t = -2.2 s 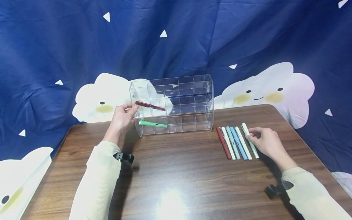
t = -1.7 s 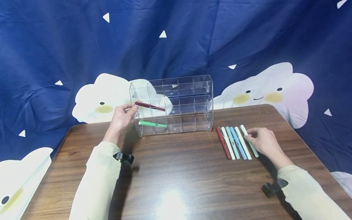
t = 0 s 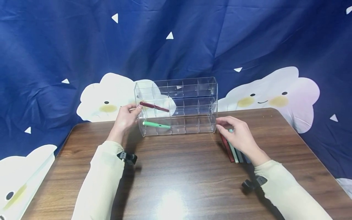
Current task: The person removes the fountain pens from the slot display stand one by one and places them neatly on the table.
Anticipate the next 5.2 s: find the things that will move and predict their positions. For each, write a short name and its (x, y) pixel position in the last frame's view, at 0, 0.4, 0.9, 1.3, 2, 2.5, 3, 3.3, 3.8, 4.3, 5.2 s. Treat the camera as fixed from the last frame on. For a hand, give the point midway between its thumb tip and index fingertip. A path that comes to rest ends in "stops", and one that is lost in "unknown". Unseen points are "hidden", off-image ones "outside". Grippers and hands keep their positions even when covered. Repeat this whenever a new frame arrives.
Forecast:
bright green fountain pen: (157, 125) (157, 125) (157, 125) (157, 125) (157, 125) (157, 125) (156, 125) (157, 124) (158, 122) (160, 119) (175, 115)
right hand: (221, 123) (207, 121) (189, 120) (177, 120) (162, 122) (157, 124) (157, 125) (157, 124) (158, 120) (160, 117) (177, 113)

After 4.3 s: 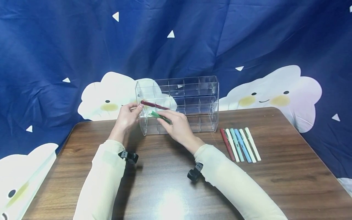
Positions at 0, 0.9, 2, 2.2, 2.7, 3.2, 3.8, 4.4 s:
bright green fountain pen: (161, 118) (176, 114) (203, 116) (210, 117) (223, 119) (233, 125) (244, 135) (256, 137)
right hand: (161, 116) (178, 112) (205, 112) (212, 113) (226, 114) (235, 120) (247, 128) (258, 129)

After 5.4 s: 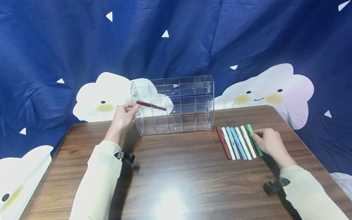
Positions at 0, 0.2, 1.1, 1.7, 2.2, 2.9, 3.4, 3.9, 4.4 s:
right hand: (257, 132) (256, 132) (254, 125) (240, 117) (226, 112) (212, 108) (197, 108) (184, 106) (172, 104)

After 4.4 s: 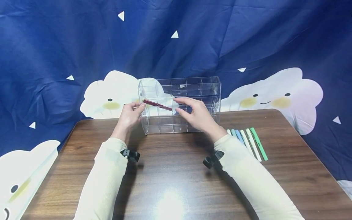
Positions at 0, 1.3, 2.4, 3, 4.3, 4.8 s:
glossy dark red fountain pen: (158, 105) (158, 105) (157, 104) (160, 100) (176, 88) (188, 95)
right hand: (179, 104) (159, 103) (159, 104) (163, 98) (179, 88) (191, 93)

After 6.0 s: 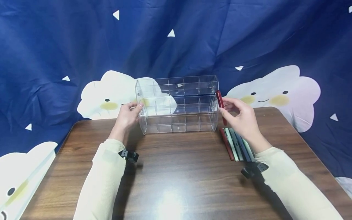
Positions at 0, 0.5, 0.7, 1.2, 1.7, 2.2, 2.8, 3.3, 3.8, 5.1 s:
glossy dark red fountain pen: (222, 107) (231, 113) (235, 115) (243, 120) (252, 123) (259, 129) (264, 132) (265, 137) (264, 138) (264, 140)
left hand: (145, 104) (146, 104) (145, 104) (145, 104) (145, 104) (145, 104) (145, 104) (145, 104) (145, 104) (126, 109)
right hand: (225, 105) (234, 110) (237, 112) (245, 116) (254, 118) (262, 123) (269, 128) (270, 133) (265, 134) (266, 118)

